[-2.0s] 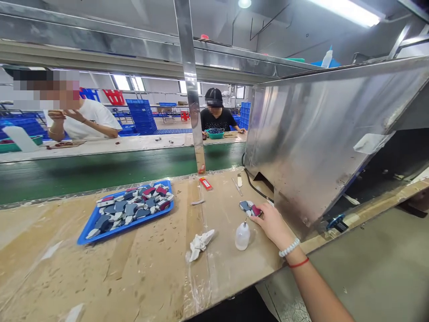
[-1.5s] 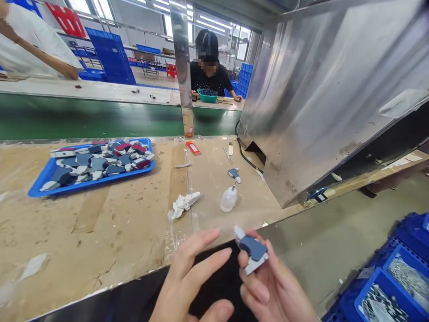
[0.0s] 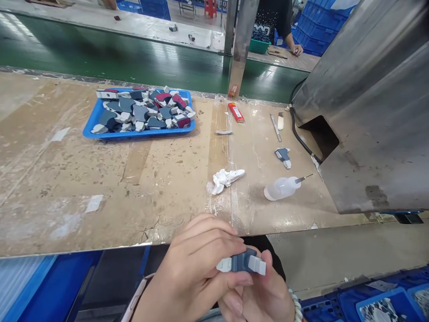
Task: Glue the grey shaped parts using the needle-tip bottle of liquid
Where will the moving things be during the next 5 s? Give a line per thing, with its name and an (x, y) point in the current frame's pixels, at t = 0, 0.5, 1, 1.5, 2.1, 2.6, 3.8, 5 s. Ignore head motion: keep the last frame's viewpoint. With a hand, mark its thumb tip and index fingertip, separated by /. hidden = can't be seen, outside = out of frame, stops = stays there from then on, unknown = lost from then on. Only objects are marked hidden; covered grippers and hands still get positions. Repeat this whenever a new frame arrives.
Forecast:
grey and maroon shaped part: (242, 263) (252, 272) (249, 275) (250, 272) (269, 298) (270, 294) (262, 281) (261, 264)
left hand: (249, 278)/(248, 253) (266, 287)/(255, 260) (262, 289)/(255, 262) (263, 283)/(255, 264) outside/(275, 279) (272, 313)/(271, 264) (238, 265)/(244, 253) (225, 268)/(241, 250)
right hand: (264, 254)/(224, 289) (276, 253)/(234, 309) (267, 268)/(229, 278) (257, 257)/(250, 300) (286, 268)/(239, 302) (299, 310)/outside (244, 294)/(254, 255) (247, 261)/(253, 249)

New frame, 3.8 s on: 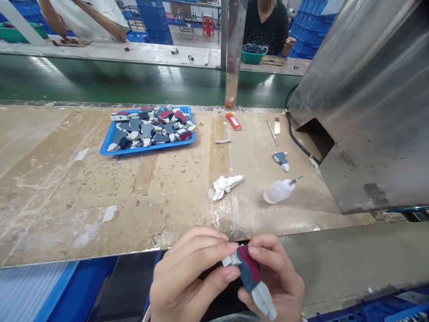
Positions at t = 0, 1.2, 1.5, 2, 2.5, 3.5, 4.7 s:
grey and maroon shaped part: (249, 273) (248, 259) (248, 259) (192, 226) (189, 220) (192, 225) (197, 309)
crumpled white tissue: (225, 186) (225, 186) (225, 186) (215, 191) (206, 221) (210, 203) (214, 206)
left hand: (235, 264)/(239, 253) (224, 268)/(236, 249) (227, 270)/(236, 250) (185, 224)/(186, 214) (196, 232)/(191, 213) (200, 235)/(190, 217) (184, 315)/(186, 317)
right hand: (241, 290)/(248, 254) (246, 262)/(248, 249) (244, 263)/(247, 248) (220, 205)/(205, 197) (197, 225)/(189, 231) (218, 211)/(212, 208) outside/(186, 296)

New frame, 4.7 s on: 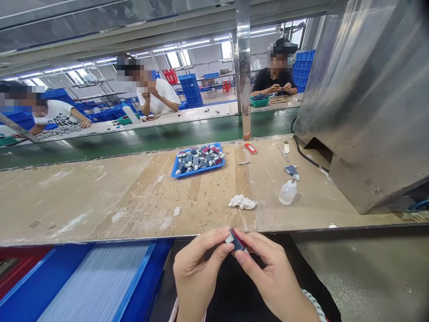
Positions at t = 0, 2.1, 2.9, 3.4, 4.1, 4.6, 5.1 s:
grey and maroon shaped part: (292, 172) (292, 172) (309, 173) (275, 239) (258, 234) (256, 226) (246, 218)
left hand: (229, 242)/(230, 236) (185, 152)/(182, 149) (152, 146)/(155, 145) (267, 249)/(266, 229) (245, 231)/(249, 221) (246, 226)/(249, 217) (245, 216)/(248, 207)
right hand: (236, 253)/(229, 236) (316, 195)/(306, 195) (315, 178)/(308, 174) (284, 232)/(276, 231) (255, 231)/(250, 218) (252, 224)/(250, 213) (298, 200)/(305, 190)

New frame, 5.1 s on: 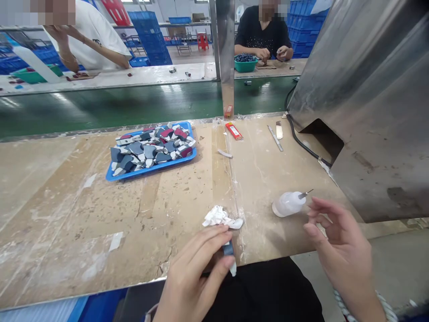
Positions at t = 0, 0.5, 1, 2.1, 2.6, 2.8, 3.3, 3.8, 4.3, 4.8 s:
grey and maroon shaped part: (229, 252) (226, 238) (228, 232) (232, 237) (231, 237) (232, 239) (235, 243) (241, 243) (243, 241) (245, 240)
needle-tip glue bottle: (289, 204) (300, 205) (314, 219) (284, 237) (276, 238) (278, 236) (294, 229) (300, 242) (295, 240) (294, 241)
left hand: (228, 255)/(232, 238) (225, 249)/(226, 226) (225, 240)/(223, 234) (221, 253)/(232, 252) (223, 255)/(233, 253) unknown
right hand: (305, 222)/(312, 204) (280, 212)/(296, 203) (318, 223)/(311, 206) (280, 245)/(278, 229) (278, 245)/(271, 230) (281, 244)/(273, 230) (300, 230)/(289, 213) (293, 235)/(291, 228) (281, 235)/(281, 229) (277, 238)/(282, 230)

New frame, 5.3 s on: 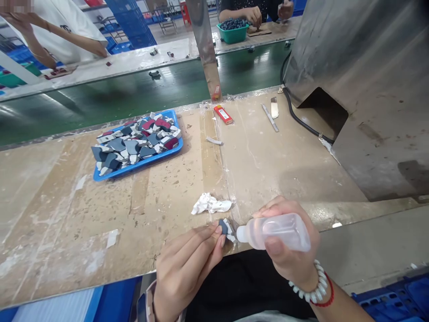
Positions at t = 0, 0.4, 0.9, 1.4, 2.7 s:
grey and maroon shaped part: (226, 229) (224, 230) (226, 228) (224, 227) (229, 259)
needle-tip glue bottle: (276, 233) (275, 235) (274, 229) (273, 225) (292, 194)
left hand: (221, 239)/(223, 245) (218, 236)/(222, 241) (218, 237)/(224, 235) (217, 233)/(225, 234) (214, 272)/(223, 256)
right hand: (260, 248)/(264, 222) (263, 260)/(263, 223) (265, 251)/(262, 221) (263, 242)/(261, 216) (306, 216)/(319, 190)

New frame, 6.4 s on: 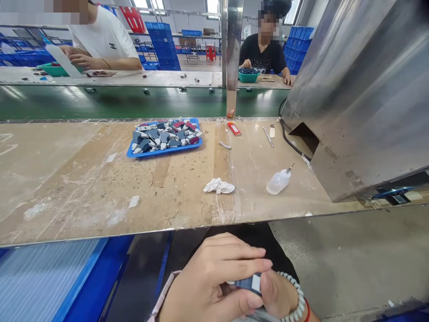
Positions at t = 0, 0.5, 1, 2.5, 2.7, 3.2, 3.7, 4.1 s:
grey and maroon shaped part: (249, 284) (248, 286) (242, 262) (241, 244) (242, 244) (241, 247) (242, 256) (243, 264)
left hand: outside/(280, 272) (268, 318)/(276, 282) (256, 277)/(261, 268) (253, 248)/(235, 262) (252, 248)/(234, 261) (253, 251)/(237, 265) (253, 262)/(240, 273) (255, 274)/(258, 273)

